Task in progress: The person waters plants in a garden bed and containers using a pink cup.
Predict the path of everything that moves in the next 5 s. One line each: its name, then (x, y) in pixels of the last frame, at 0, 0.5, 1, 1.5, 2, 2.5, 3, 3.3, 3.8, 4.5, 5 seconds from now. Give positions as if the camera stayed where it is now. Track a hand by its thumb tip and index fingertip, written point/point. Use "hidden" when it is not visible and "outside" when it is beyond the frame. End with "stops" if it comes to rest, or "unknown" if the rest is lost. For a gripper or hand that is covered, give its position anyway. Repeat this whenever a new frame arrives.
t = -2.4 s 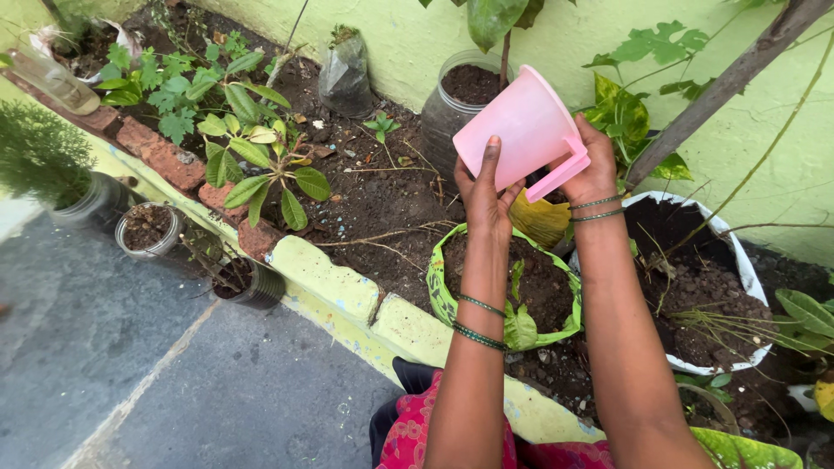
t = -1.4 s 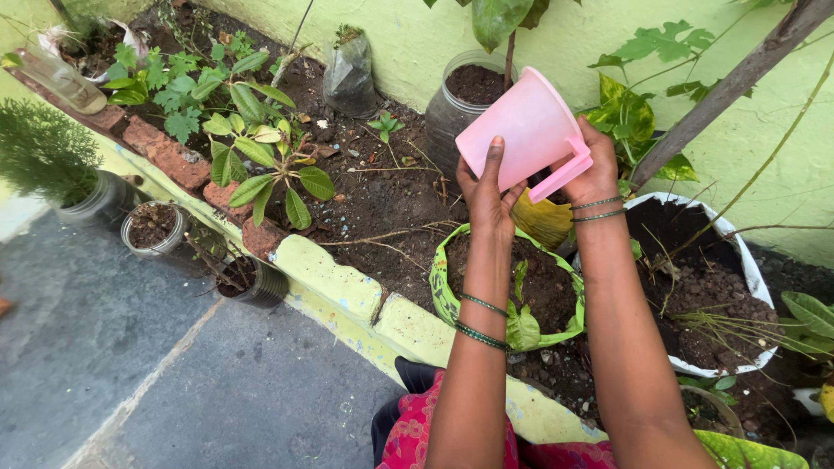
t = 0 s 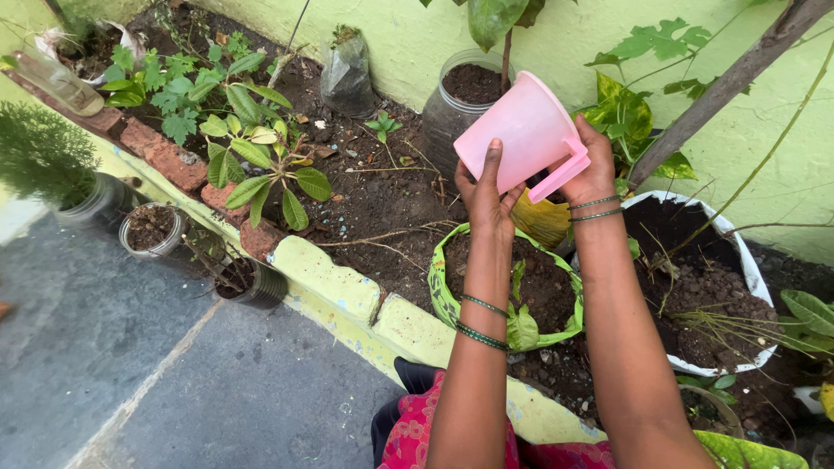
pink plastic cup with handle: (519, 133) (519, 133) (518, 133) (519, 133) (520, 134) (520, 134) (524, 134) (527, 133) (528, 143) (547, 173) (568, 184)
left hand: (498, 144)/(463, 157) (498, 144)/(463, 158) (497, 144)/(463, 157) (499, 145)/(465, 156) (500, 145)/(466, 155) (500, 145)/(468, 156) (499, 147)/(471, 154) (499, 148)/(473, 155) (497, 162)/(479, 161) (515, 188)/(507, 182) (536, 201)/(540, 188)
right hand: (581, 115)/(553, 113) (581, 113)/(552, 111) (582, 111)/(549, 110) (582, 113)/(552, 111) (581, 116)/(554, 114) (585, 114)/(554, 112) (590, 113)/(557, 113) (599, 110)/(560, 113) (606, 113)/(556, 120) (616, 150)/(577, 151) (649, 170)/(625, 175)

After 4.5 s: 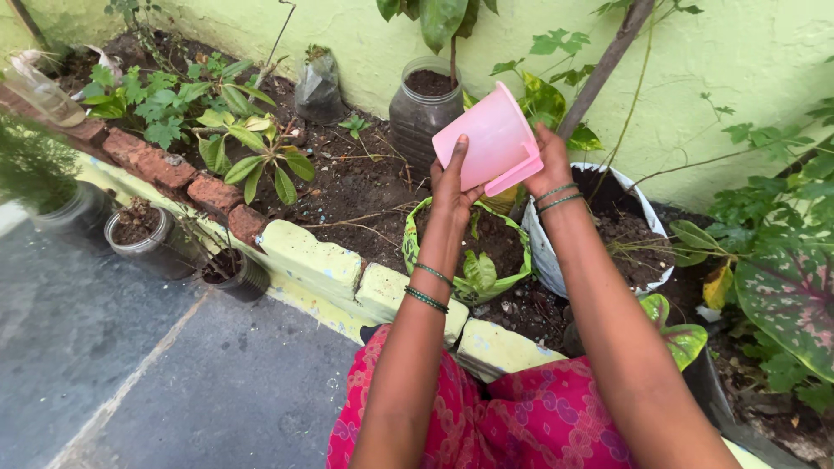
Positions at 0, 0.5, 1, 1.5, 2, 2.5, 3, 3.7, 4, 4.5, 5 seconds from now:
pink plastic cup with handle: (489, 138) (505, 146) (522, 145) (538, 146) (564, 144) (568, 149) (560, 149) (576, 152) (576, 154) (560, 153) (547, 148)
left hand: (464, 138)/(460, 145) (480, 144)/(484, 146) (496, 146)/(497, 144) (514, 147)/(517, 148) (540, 148)/(533, 148) (544, 155)/(531, 159) (534, 153)/(527, 156) (553, 151)/(547, 154) (552, 152)/(545, 158) (538, 149)/(528, 153) (525, 145)/(515, 148)
right hand: (539, 122)/(511, 126) (565, 138)/(549, 142) (586, 140)/(568, 141) (608, 140)/(589, 143) (638, 139)/(610, 139) (643, 139)/(617, 140) (626, 144)/(596, 133) (645, 147)/(614, 141) (640, 151)/(612, 144) (609, 155)/(600, 152) (599, 144)/(582, 138)

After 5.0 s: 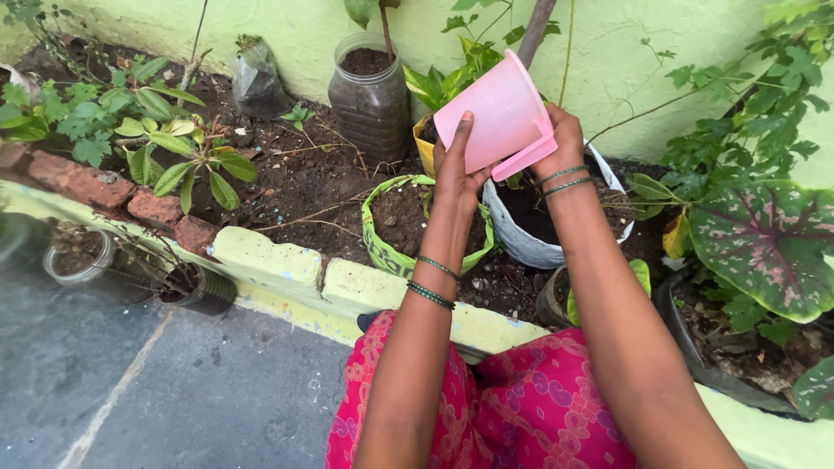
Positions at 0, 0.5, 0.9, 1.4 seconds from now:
left hand: (468, 116)/(463, 121) (465, 114)/(454, 120) (463, 115)/(450, 121) (463, 115)/(446, 123)

